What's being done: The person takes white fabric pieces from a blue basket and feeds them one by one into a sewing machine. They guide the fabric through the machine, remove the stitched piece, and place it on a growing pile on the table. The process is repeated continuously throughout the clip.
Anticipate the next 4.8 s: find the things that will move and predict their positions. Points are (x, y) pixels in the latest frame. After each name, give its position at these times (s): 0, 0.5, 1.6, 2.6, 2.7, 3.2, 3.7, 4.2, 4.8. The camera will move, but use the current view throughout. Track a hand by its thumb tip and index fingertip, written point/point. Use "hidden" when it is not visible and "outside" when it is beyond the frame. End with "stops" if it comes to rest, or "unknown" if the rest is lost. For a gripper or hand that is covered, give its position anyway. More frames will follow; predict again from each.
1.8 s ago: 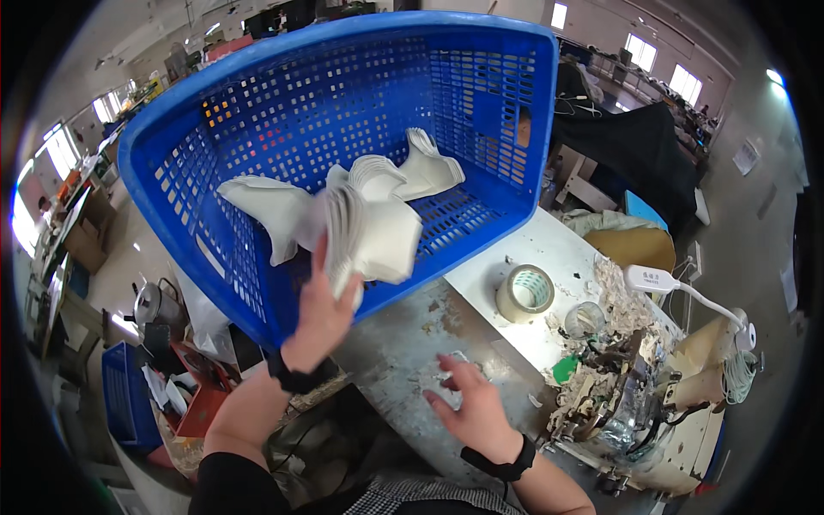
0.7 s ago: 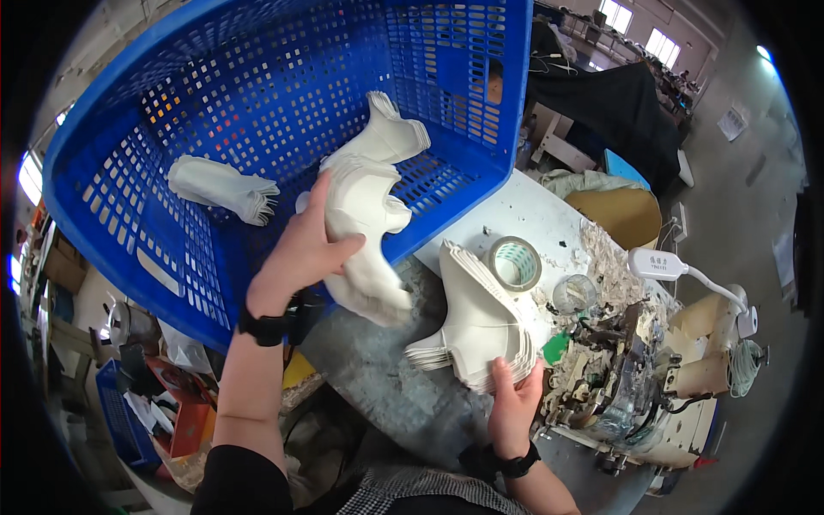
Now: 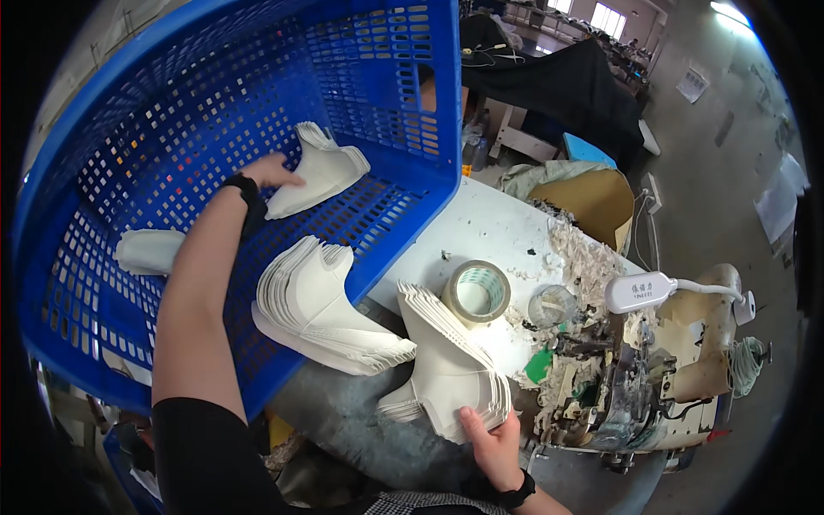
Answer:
stack of white fabric pieces: (447, 368) (461, 381) (463, 395) (449, 390) (451, 393) (510, 482) stops
stack of white fabric pieces: (321, 171) (318, 164) (435, 238) (418, 247) stops
stack of white fabric pieces: (149, 251) (149, 251) (149, 251) (185, 255) (188, 255) (198, 232) hidden outside (544, 513)
thin rubber band: hidden hidden hidden hidden hidden hidden (556, 457) outside outside
left hand: (299, 182)/(281, 161) (318, 206)/(300, 194) (389, 266)/(368, 245) (193, 252)/(170, 226) (189, 260)/(165, 225) (174, 220)/(168, 211) (513, 502)/(472, 478) outside outside
right hand: (461, 414)/(474, 393) (460, 410)/(472, 387) (462, 405)/(472, 384) (466, 406)/(464, 402) (466, 404)/(464, 401) (479, 414)/(486, 396) outside outside outside

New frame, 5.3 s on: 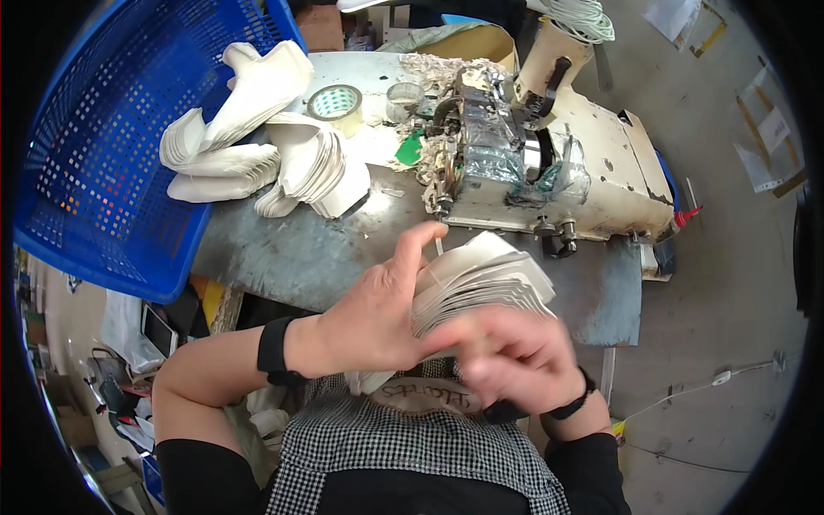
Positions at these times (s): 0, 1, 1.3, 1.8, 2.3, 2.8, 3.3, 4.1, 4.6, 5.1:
stack of white fabric pieces: (470, 290) (253, 232) (304, 236) (315, 219) (402, 260) (397, 250) (361, 208) (386, 225) (365, 172) (393, 206)
single white fabric piece: hidden hidden hidden hidden hidden hidden hidden hidden (429, 123) (514, 147)
thin rubber band: (476, 345) hidden hidden hidden hidden (405, 191) hidden hidden hidden hidden
left hand: (449, 343)/(446, 248) (215, 232)/(231, 214) (293, 259)/(268, 214) (321, 252)/(272, 200) (385, 291)/(353, 233) (375, 273)/(364, 242) (335, 210)/(322, 187) (357, 275)/(341, 220) (374, 240)/(335, 150) (376, 280)/(345, 186)
right hand: (475, 360)/(435, 339) (377, 248)/(386, 248) (377, 199)/(378, 200) (399, 190)/(407, 197) (431, 267)/(463, 217) (420, 254)/(455, 215) (390, 211)/(422, 168) (430, 225)/(431, 217) (422, 164)/(432, 125) (519, 183)/(530, 145)

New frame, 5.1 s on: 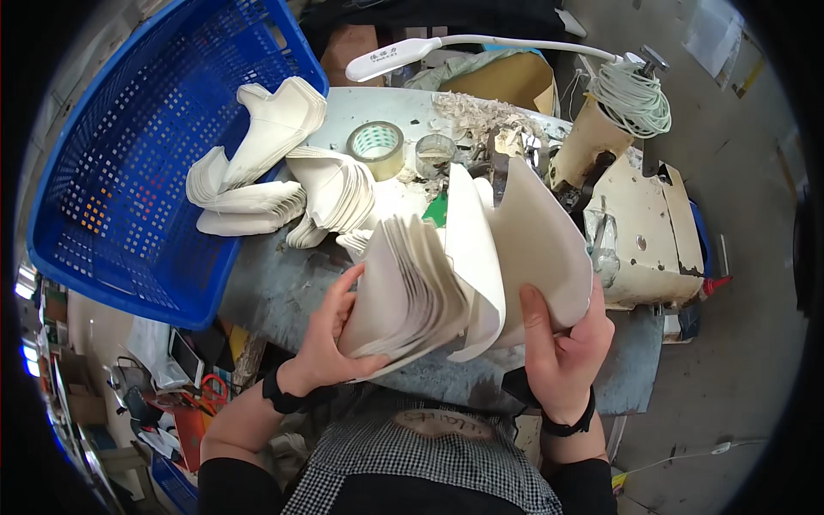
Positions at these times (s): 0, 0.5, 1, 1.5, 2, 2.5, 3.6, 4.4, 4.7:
stack of white fabric pieces: (406, 294) (388, 280) (407, 282) stops
single white fabric piece: (530, 257) (520, 344) (509, 311) (504, 302) (502, 303) (505, 293) (554, 361) (467, 261) (475, 249)
left hand: (386, 363)/(359, 266) (376, 308)/(365, 251) (498, 268)/(486, 289) (485, 250)/(466, 273) (486, 250)/(468, 272) (491, 238)/(472, 259) (539, 348)/(530, 324) (491, 225)/(477, 216) (502, 218)/(492, 207)
right hand: (530, 298)/(548, 257) (549, 349)/(547, 312) (536, 321)/(560, 290) (531, 315)/(538, 280) (529, 316)/(539, 281) (533, 305)/(540, 271) (607, 364)/(609, 341) (503, 313)/(495, 270) (511, 306)/(509, 263)

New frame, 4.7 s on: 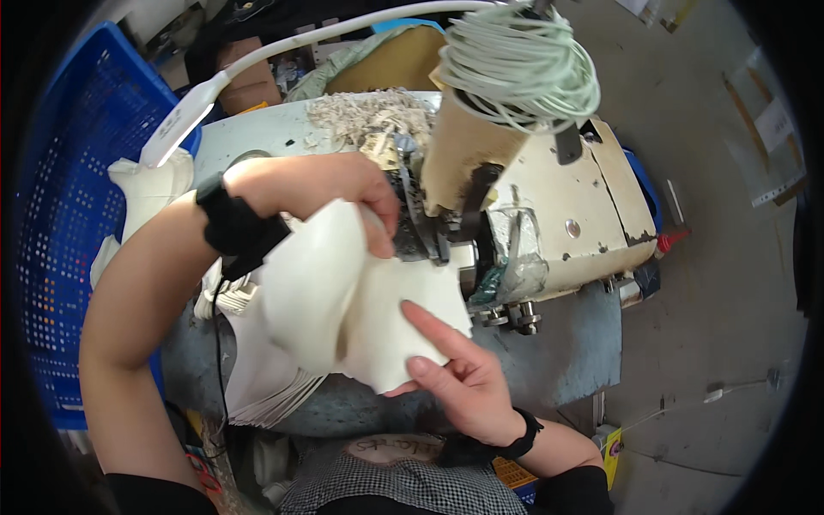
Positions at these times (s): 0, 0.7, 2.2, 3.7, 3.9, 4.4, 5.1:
single white fabric piece: (358, 303) (469, 302) (432, 355) (362, 319) (365, 321) (357, 303) (469, 297)
left hand: (383, 256)/(374, 239) (412, 253)/(403, 248) (433, 311)/(427, 328) (362, 260)/(360, 254) (365, 269)/(361, 256) (375, 253)/(371, 241) (418, 257)/(398, 273)
right hand: (412, 363)/(404, 306) (488, 323)/(486, 295) (472, 393)/(476, 358) (368, 477)/(357, 358) (363, 483)/(353, 358) (345, 478)/(345, 335) (485, 363)/(473, 333)

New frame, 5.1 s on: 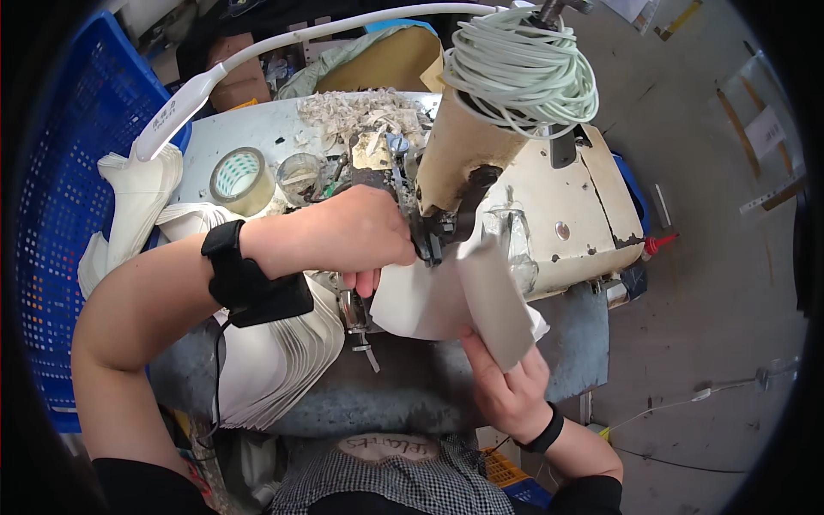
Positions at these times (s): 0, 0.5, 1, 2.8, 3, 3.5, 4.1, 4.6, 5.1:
single white fabric piece: (457, 296) (510, 265) (496, 373) (576, 344) stops
left hand: (408, 256)/(387, 272) (419, 291)/(394, 308) (418, 334)/(393, 341) (271, 399)/(282, 379) (273, 398)/(284, 386) (287, 389)/(305, 373) (281, 390)/(302, 372) (282, 393)/(302, 370) (279, 396)/(297, 369)
right hand: (475, 362)/(463, 332) (529, 319)/(538, 311) (524, 434)/(533, 413) (571, 371)/(585, 354) (603, 387)/(615, 361) (455, 233)/(445, 201) (471, 228)/(457, 208) (436, 209)/(426, 189) (423, 196)/(398, 178)

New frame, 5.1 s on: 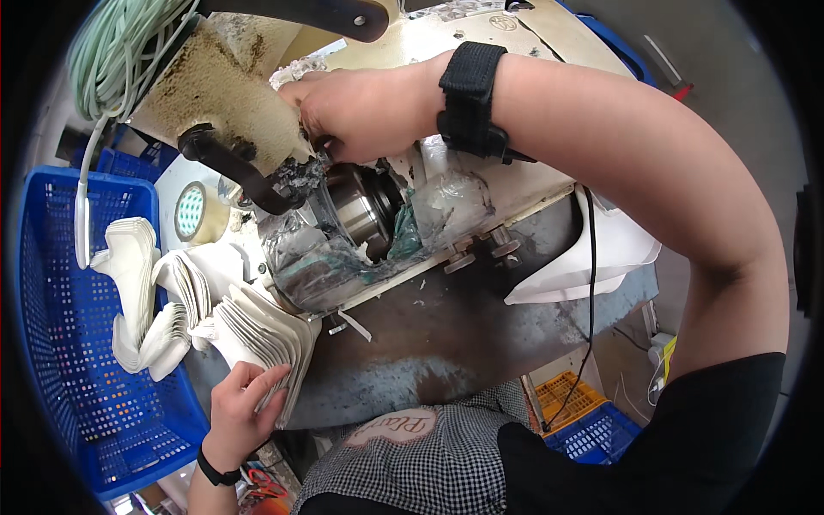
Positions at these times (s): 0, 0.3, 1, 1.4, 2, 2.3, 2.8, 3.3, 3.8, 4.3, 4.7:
right hand: (326, 154)/(295, 149) (338, 162)/(317, 152) (382, 144)/(372, 143) (378, 152)/(338, 146) (382, 157)/(348, 142) (382, 154)/(351, 158) (391, 166)/(344, 143) (376, 165)/(347, 143) (390, 157)/(373, 158) (332, 175)/(329, 142) (407, 198)/(401, 193)

